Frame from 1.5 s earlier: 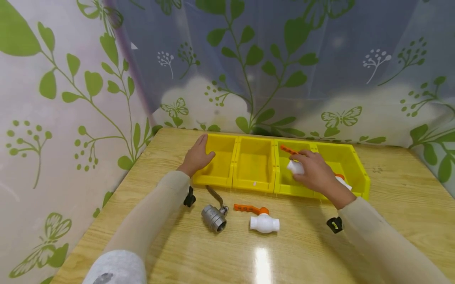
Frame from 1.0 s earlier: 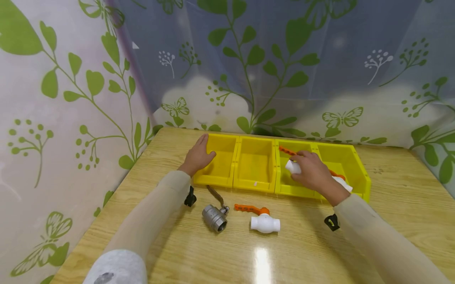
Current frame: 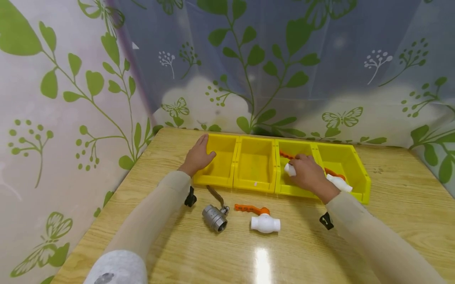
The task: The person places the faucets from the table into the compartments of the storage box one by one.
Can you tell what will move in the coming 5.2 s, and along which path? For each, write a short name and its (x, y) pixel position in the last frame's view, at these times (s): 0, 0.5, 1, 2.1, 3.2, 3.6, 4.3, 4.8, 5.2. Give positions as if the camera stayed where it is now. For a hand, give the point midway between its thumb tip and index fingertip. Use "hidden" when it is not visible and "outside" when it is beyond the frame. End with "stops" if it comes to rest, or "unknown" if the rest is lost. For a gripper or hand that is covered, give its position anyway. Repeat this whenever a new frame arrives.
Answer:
right hand: (287, 171) (286, 173) (285, 174) (283, 173) (285, 167) (292, 163) (314, 161) (330, 159) (340, 160)

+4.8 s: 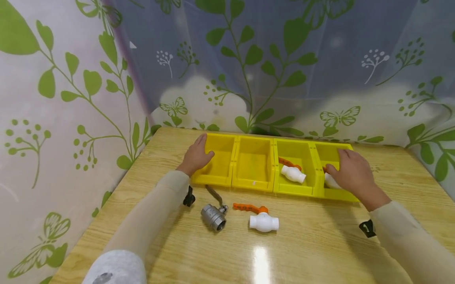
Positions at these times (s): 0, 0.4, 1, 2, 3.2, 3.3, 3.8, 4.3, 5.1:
right hand: (328, 158) (338, 159) stops

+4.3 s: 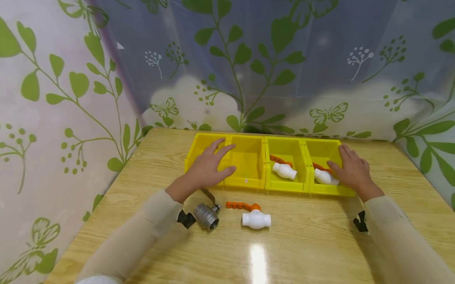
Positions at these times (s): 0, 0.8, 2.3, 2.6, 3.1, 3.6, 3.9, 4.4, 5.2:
left hand: (235, 156) (258, 184) (263, 214) (263, 216) (263, 218) stops

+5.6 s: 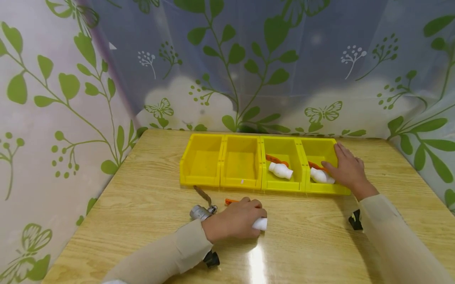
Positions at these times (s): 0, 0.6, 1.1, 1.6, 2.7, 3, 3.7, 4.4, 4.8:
white plastic valve with orange handle: (255, 221) (254, 220) (252, 219) (250, 216) (247, 208) (246, 207) (243, 204) (241, 199) (240, 199)
left hand: (260, 221) (260, 220) (258, 220) (257, 217) (253, 209) (251, 208) (249, 205) (248, 200) (247, 199)

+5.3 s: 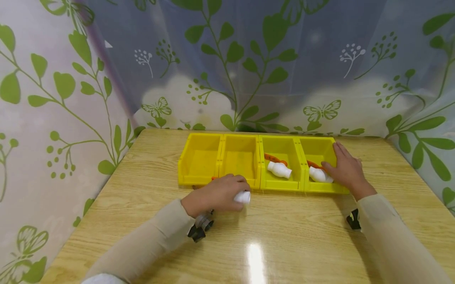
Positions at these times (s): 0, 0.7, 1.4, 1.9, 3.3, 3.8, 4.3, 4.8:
white plastic valve with orange handle: (238, 196) (241, 186) (244, 178) (246, 172) (246, 161) (245, 163) (243, 165) (244, 168)
left hand: (245, 196) (247, 186) (250, 180) (251, 173) (251, 163) (251, 165) (250, 167) (249, 169)

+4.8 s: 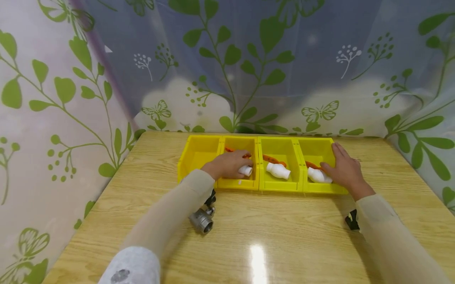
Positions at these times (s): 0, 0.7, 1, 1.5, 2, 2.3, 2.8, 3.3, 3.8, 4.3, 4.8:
left hand: (248, 170) (247, 173) (247, 173) (247, 173) (248, 172) (248, 171) (248, 168) (246, 167) (245, 175) (245, 179) (244, 186)

